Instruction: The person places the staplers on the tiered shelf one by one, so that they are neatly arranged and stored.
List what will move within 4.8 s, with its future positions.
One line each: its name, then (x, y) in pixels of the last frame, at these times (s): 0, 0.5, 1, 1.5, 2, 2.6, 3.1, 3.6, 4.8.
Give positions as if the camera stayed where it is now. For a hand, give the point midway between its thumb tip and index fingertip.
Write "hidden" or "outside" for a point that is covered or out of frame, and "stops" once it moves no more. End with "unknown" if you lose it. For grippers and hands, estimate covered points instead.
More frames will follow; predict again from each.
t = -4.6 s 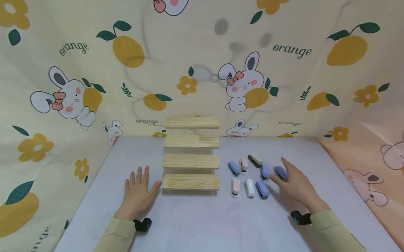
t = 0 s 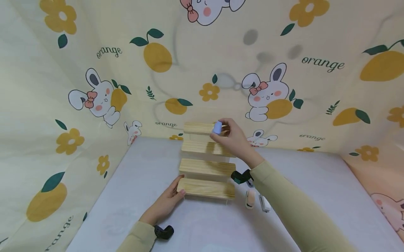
blue mini stapler: (217, 128) (194, 122) (193, 123) stops
right hand: (218, 128) (195, 121) (194, 122) (212, 128) (248, 151) (276, 168) (287, 175) (286, 183) (285, 185)

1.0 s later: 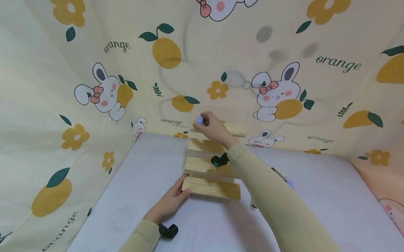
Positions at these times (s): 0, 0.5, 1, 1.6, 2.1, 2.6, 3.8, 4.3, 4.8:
blue mini stapler: (290, 185) (290, 185) (290, 185) (290, 185) (290, 185) (289, 187) (288, 188) (293, 188) (296, 175)
right hand: (201, 120) (219, 128) (256, 151) (284, 170) (295, 177) (292, 185) (291, 187) (297, 185) (300, 173)

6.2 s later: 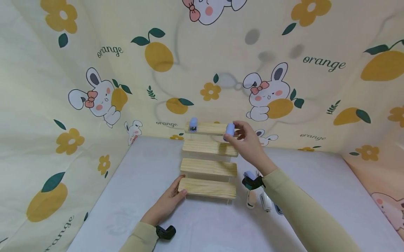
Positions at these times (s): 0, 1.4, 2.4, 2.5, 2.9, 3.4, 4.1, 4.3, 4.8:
blue mini stapler: (230, 130) (214, 126) stops
right hand: (232, 129) (227, 127) (276, 176) (277, 178) (280, 187) (279, 195) (280, 202) stops

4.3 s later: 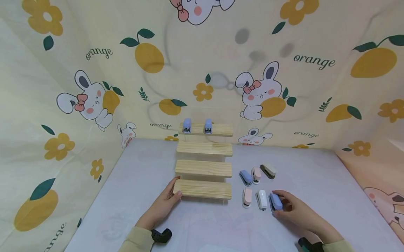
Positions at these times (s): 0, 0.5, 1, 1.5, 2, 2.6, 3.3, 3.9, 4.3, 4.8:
blue mini stapler: (275, 202) (276, 202) (276, 199) (280, 187) (270, 166) (255, 135) (231, 125) (229, 127) stops
right hand: (275, 202) (275, 200) (276, 197) (281, 184) (272, 164) (256, 135) (233, 124) (230, 125) (233, 128) (247, 147)

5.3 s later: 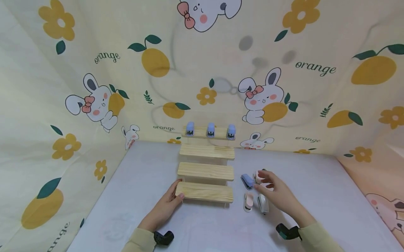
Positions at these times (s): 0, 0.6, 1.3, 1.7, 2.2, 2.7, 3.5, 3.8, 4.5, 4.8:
white mini stapler: (263, 204) (262, 201) (263, 202) (264, 202) (265, 201) (265, 201) (267, 198) (269, 188) (266, 177) (266, 172)
right hand: (259, 179) (259, 196) (261, 200) (262, 200) (263, 199) (264, 199) (266, 196) (269, 187) (266, 177) (265, 171)

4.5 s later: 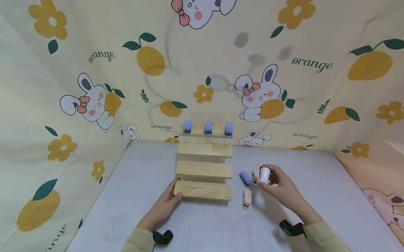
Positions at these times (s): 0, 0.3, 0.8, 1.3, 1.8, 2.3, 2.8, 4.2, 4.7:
white mini stapler: (264, 175) (263, 169) (260, 169) (260, 169) (249, 161) (230, 150) (227, 149) stops
right hand: (263, 174) (263, 169) (260, 168) (259, 168) (249, 159) (231, 149) (227, 147) (232, 149) (230, 152)

